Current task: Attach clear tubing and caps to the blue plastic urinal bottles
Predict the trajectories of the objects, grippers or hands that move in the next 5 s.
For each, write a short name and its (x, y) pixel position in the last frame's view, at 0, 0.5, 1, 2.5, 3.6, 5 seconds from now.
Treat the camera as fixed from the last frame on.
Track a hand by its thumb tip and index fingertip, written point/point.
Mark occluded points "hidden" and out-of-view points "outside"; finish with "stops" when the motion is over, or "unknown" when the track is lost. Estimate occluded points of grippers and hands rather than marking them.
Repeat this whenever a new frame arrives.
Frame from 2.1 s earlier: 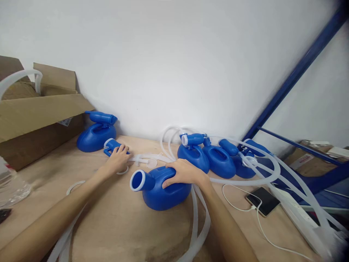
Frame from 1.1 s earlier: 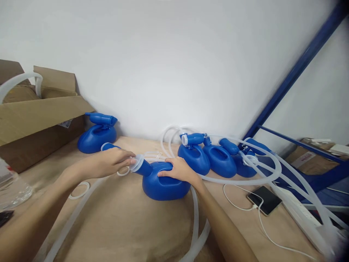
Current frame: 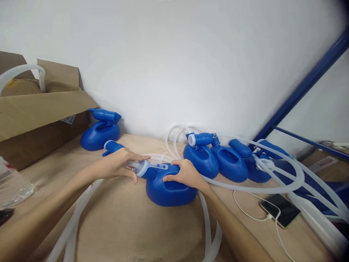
blue urinal bottle: (170, 187) (171, 189) (171, 189) (173, 193) (194, 158) (236, 130)
clear tube with cap: (76, 215) (73, 225) (90, 186) (93, 185) (100, 140) (86, 133)
left hand: (143, 178)/(149, 160) (154, 180)/(142, 165) (153, 164)/(143, 163) (155, 164)/(150, 167) (123, 138)/(123, 123) (100, 132)/(93, 118)
right hand: (161, 179)/(171, 173) (160, 180)/(171, 174) (159, 180)/(169, 173) (157, 170)/(165, 170) (208, 131)/(209, 141) (267, 121)/(257, 128)

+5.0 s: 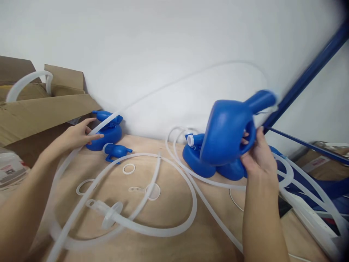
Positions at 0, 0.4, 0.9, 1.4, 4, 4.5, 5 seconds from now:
blue urinal bottle: (229, 131) (178, 155) (163, 164) (166, 171) stops
clear tube with cap: (93, 133) (99, 145) (96, 156) (94, 165) (81, 171) (86, 164) (98, 172)
blue receiver cup with handle: (117, 151) (117, 151) (117, 151) (118, 151) (76, 107) (87, 114) (97, 121)
clear tube with cap and wire tie: (194, 204) (194, 204) (194, 204) (194, 204) (128, 180) (139, 171) (108, 210)
left hand: (105, 133)/(98, 120) (107, 140)/(111, 131) (114, 144)/(112, 143) (116, 157)/(112, 142) (72, 114)/(73, 117) unknown
right hand: (258, 123)/(249, 129) (182, 148)/(182, 138) (165, 157)/(163, 144) (183, 167)/(186, 169) (189, 208)/(170, 224) (179, 201)/(178, 200) (216, 155)/(212, 149)

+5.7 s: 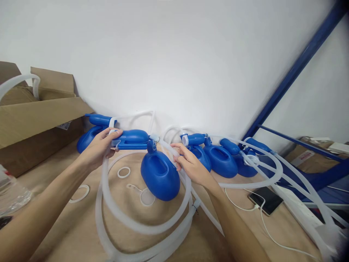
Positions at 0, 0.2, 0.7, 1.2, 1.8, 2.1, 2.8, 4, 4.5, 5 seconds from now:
clear tube with cap: (123, 217) (123, 207) (126, 212) (129, 225) (125, 222) (126, 230) (133, 233) (137, 225) stops
blue receiver cup with handle: (132, 139) (129, 137) (142, 152) (142, 153) (142, 155) (147, 153) (150, 158) (147, 152) (146, 151) (145, 147)
left hand: (125, 129)/(120, 135) (121, 127)/(117, 134) (133, 149)/(133, 140) unknown
right hand: (176, 156)/(168, 147) (176, 149)/(170, 148) (178, 147)/(173, 156) (171, 162)/(166, 157) (173, 156)/(165, 151) (176, 149)/(178, 165) (179, 156)/(177, 169) (174, 159)/(167, 147) (172, 157)/(166, 147) (172, 157)/(170, 145)

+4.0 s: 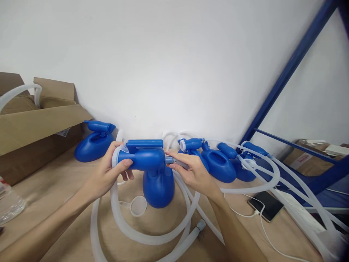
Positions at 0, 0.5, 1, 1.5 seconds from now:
blue receiver cup with handle: (143, 157) (142, 156) (142, 153) (132, 155)
left hand: (133, 158)/(127, 150) (132, 155)/(127, 148) (130, 149)/(126, 144) (127, 145)/(125, 157)

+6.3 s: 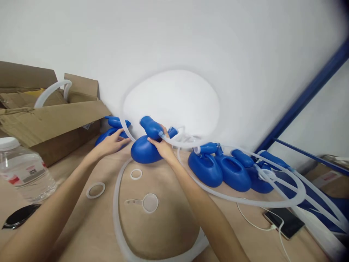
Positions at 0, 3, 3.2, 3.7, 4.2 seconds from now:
blue urinal bottle: (147, 149) hidden hidden (141, 142) (141, 142)
clear tube with cap: (169, 70) hidden (102, 109) stops
blue receiver cup with handle: (152, 127) hidden hidden (132, 129) (132, 129)
blue urinal bottle with clipped cup: (111, 132) hidden (159, 160) (170, 180) (179, 178)
right hand: (148, 137)/(156, 123) (202, 134)/(179, 126) (225, 155)/(201, 129) (182, 174)/(183, 152) (174, 173)/(174, 152)

